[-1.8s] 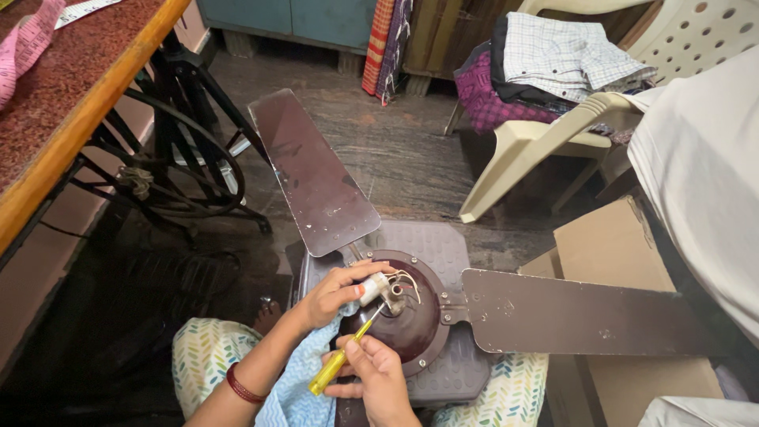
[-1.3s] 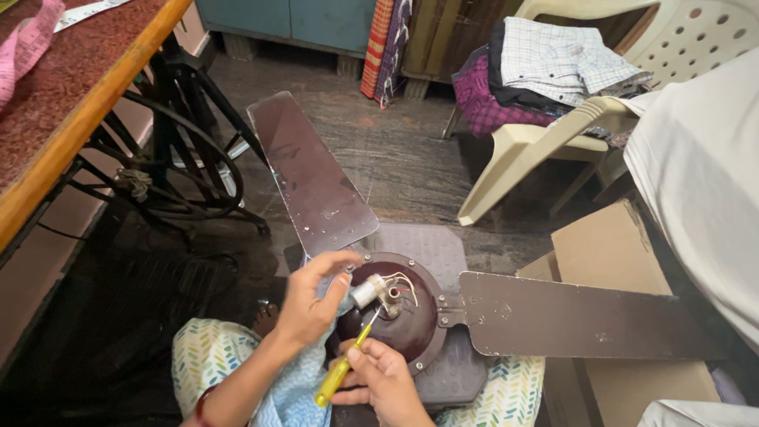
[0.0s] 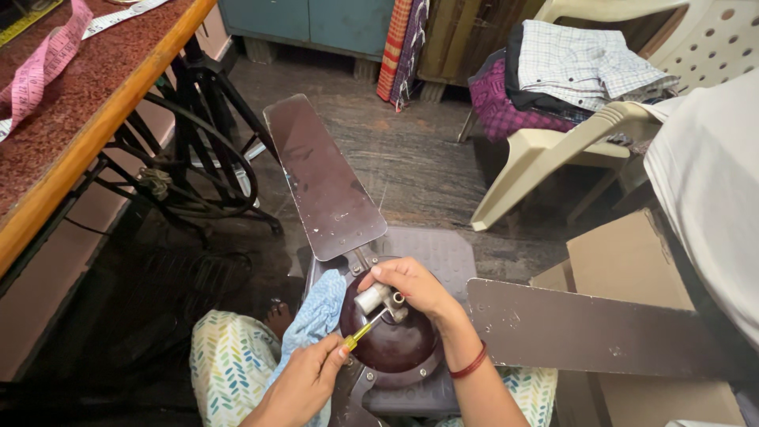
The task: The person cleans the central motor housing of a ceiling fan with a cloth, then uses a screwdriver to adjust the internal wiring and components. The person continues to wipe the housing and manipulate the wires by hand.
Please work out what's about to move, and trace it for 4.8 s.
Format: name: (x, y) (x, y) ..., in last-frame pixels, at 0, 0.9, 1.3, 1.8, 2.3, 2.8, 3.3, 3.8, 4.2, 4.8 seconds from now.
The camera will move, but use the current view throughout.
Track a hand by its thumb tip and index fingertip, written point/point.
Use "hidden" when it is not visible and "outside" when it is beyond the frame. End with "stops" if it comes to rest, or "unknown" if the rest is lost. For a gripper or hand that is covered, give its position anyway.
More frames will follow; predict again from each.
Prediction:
light blue cloth: (311, 332) (310, 330) (314, 326) (304, 336) (300, 329) (293, 332) stops
left hand: (345, 348)/(344, 356) (350, 355)/(351, 361) (361, 352)/(350, 373) (360, 356)/(346, 355) (366, 354)/(350, 369) (364, 335)/(345, 370) (376, 348)/(359, 368) (370, 346)/(354, 358) (370, 347)/(354, 357) (373, 340)/(354, 364)

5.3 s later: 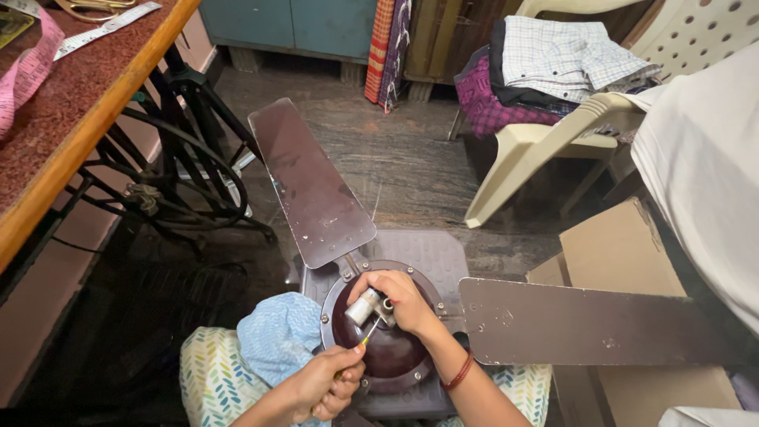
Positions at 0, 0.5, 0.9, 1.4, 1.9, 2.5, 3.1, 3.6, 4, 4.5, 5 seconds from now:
yellow-handled screwdriver: (349, 362) (353, 356) (352, 362) (350, 360) (350, 362) (346, 360) (347, 361) (344, 369) (351, 375) (358, 381) (347, 373)
left hand: (358, 343)/(340, 374) (368, 346)/(352, 376) (361, 346)/(346, 377) (361, 335)/(340, 371) (361, 336)/(334, 368) (363, 335)/(342, 375) (360, 332)/(335, 367) (360, 347)/(346, 373) (359, 349)/(358, 362) (360, 350)/(370, 364) (355, 344)/(363, 359)

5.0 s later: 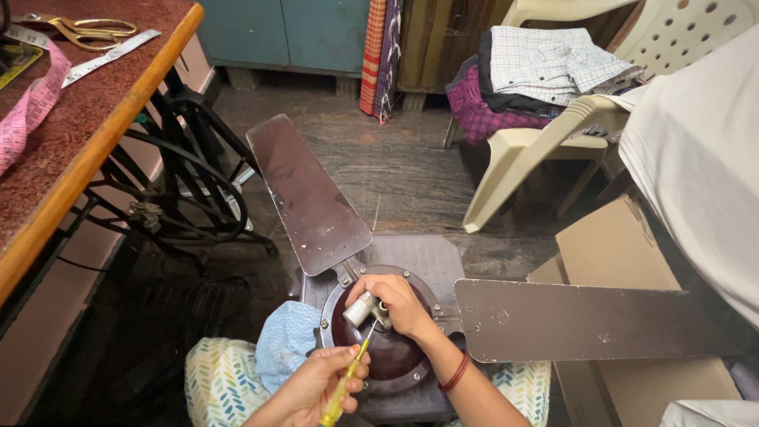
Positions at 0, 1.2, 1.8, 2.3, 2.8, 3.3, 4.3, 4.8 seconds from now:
yellow-handled screwdriver: (349, 375) (343, 355) (337, 353) (337, 351) (336, 349) (336, 349) (342, 352) (342, 350)
left hand: (356, 346)/(364, 361) (356, 347)/(360, 362) (353, 349)/(354, 340) (354, 344)/(353, 331) (351, 336)/(350, 341) (351, 343)/(351, 332) (364, 332)/(357, 362) (361, 340)/(355, 352)

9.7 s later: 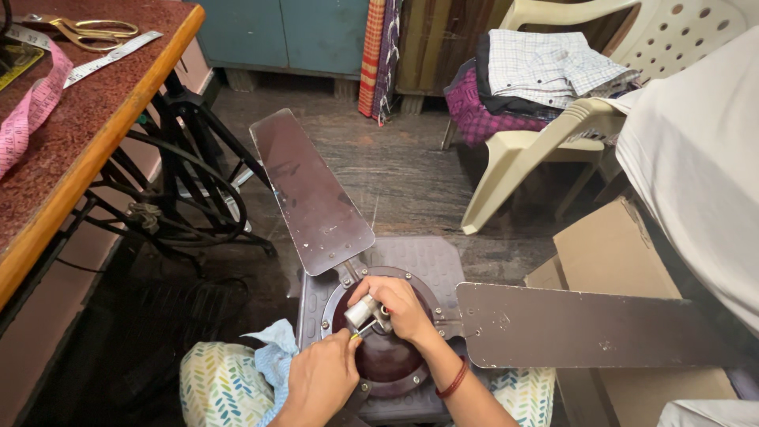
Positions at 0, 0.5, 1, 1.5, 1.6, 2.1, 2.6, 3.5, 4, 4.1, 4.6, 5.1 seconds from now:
yellow-handled screwdriver: (339, 350) (341, 351) (340, 352) (340, 351) (341, 352) (345, 354) (345, 354) (341, 354) (289, 304) (298, 313) (313, 313) hidden
left hand: (357, 340)/(346, 348) (358, 341)/(348, 352) (358, 342)/(349, 348) (358, 342)/(348, 350) (359, 341)/(348, 351) (363, 338)/(352, 370) (364, 338)/(356, 363) (360, 341)/(350, 355) (295, 303)/(297, 299) (305, 310)/(300, 304) (317, 309)/(316, 300) (345, 309)/(346, 278)
right hand: (375, 289)/(358, 303) (375, 288)/(357, 303) (375, 288)/(357, 303) (376, 289)/(358, 304) (375, 289)/(357, 304) (375, 288)/(357, 303) (377, 287)/(359, 302) (374, 290)/(356, 304) (423, 305)/(408, 289) (424, 316)/(413, 297) (403, 329)/(409, 317) (418, 334)/(412, 325)

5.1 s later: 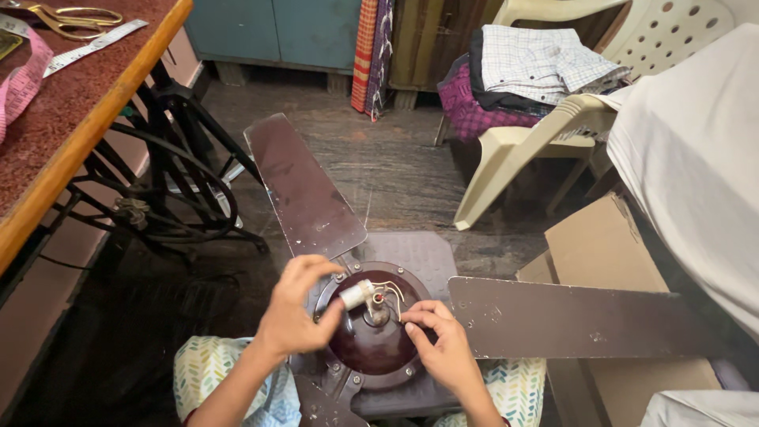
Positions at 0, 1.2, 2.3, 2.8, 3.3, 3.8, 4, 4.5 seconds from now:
thin white fan wires: (397, 297) (408, 310) (412, 308) (411, 302) (425, 302) stops
left hand: (337, 305)/(337, 273) (400, 325)/(395, 321) (402, 317)/(403, 316) (409, 305)/(413, 299) (422, 303)/(425, 297) stops
right hand: (410, 329)/(404, 320) (416, 320)/(410, 330) (419, 318)/(413, 323) (420, 311)/(417, 302) (440, 301)/(435, 305) (452, 298)/(439, 298) (437, 302)/(429, 296) (433, 307)/(427, 306)

